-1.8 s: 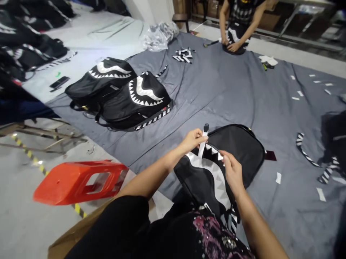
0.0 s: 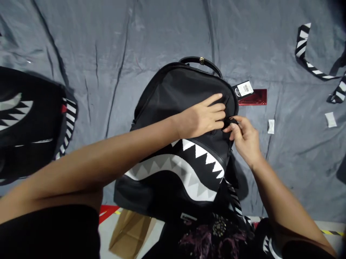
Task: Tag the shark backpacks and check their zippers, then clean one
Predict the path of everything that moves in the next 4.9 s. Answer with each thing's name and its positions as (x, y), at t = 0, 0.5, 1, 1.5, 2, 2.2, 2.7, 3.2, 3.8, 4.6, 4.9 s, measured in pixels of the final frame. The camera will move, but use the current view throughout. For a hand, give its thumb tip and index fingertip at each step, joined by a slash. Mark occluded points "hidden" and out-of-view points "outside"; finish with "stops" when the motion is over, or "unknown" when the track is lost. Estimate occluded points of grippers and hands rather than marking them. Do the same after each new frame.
black shark-mouth backpack: (181, 140) (178, 141) (178, 142) (180, 140) (180, 133) (180, 132) (179, 129) (179, 123) (178, 133) stops
black zipper pull with white ribbon: (232, 121) (233, 123) (226, 127) (217, 128) (227, 121) (230, 125) (213, 123) (214, 123) (210, 123) stops
left hand: (222, 126)/(218, 133) (215, 126)/(213, 132) (208, 129)/(212, 129) (208, 129)/(212, 127) (208, 124)/(216, 122) (208, 123)/(212, 123) (208, 124)/(211, 123) (203, 129)/(211, 129) (201, 132)/(210, 129) stops
right hand: (232, 124)/(230, 119) (231, 126)/(227, 120) (226, 130)/(221, 128) (216, 131)/(218, 132) (222, 126)/(226, 119) (229, 130)/(225, 128) (220, 126)/(220, 132) (220, 123)/(218, 125) (216, 124)/(215, 126) stops

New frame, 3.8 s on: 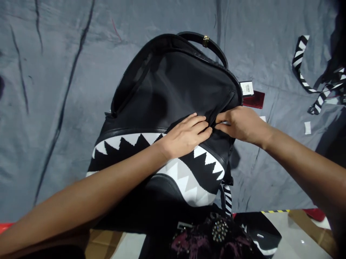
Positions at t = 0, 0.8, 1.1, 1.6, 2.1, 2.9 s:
black shark-mouth backpack: (168, 129) (165, 130) (164, 130) (162, 132) (167, 123) (168, 121)
black zipper pull with white ribbon: (215, 124) (217, 124) (217, 126) (216, 126) (216, 122) (231, 102)
right hand: (218, 125)/(216, 127) (216, 124)/(214, 123) (217, 127)/(215, 126) (216, 127)/(216, 127) (215, 123)/(215, 122) (229, 104)/(231, 102)

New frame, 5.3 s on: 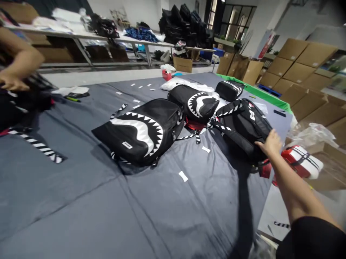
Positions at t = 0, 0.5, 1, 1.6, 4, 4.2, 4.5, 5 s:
black shark-mouth backpack: (246, 131) (241, 175) hidden outside hidden hidden hidden hidden

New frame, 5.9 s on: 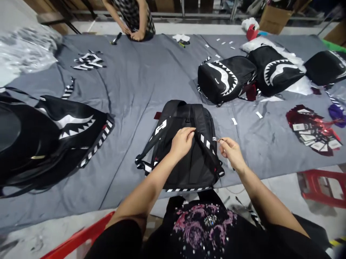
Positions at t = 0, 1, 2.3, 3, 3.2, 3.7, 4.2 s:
black shark-mouth backpack: (185, 147) (182, 133) (191, 150) (191, 139) (191, 139) (190, 145) (186, 144)
black zipper pull with white ribbon: (220, 142) hidden (229, 145) (228, 143) (227, 140) (215, 135) (209, 134)
left hand: (194, 134)/(197, 130) (159, 127)/(151, 123) (133, 154)/(125, 151) (209, 134)/(210, 136) (208, 133)/(207, 135) (204, 134)/(206, 134) (205, 135)/(204, 135)

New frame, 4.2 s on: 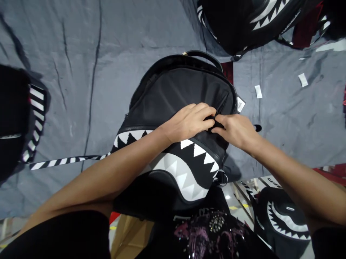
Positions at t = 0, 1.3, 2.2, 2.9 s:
black shark-mouth backpack: (174, 140) (174, 132) (171, 131) (170, 127)
black zipper pull with white ribbon: (216, 121) (213, 114) (209, 116) (209, 114)
left hand: (210, 126)/(208, 124) (206, 119)/(208, 121) (198, 127)/(205, 122) (196, 127)/(205, 120)
right hand: (213, 128)/(215, 126) (215, 118)/(216, 121) (208, 118)/(210, 119) (208, 111)/(210, 111)

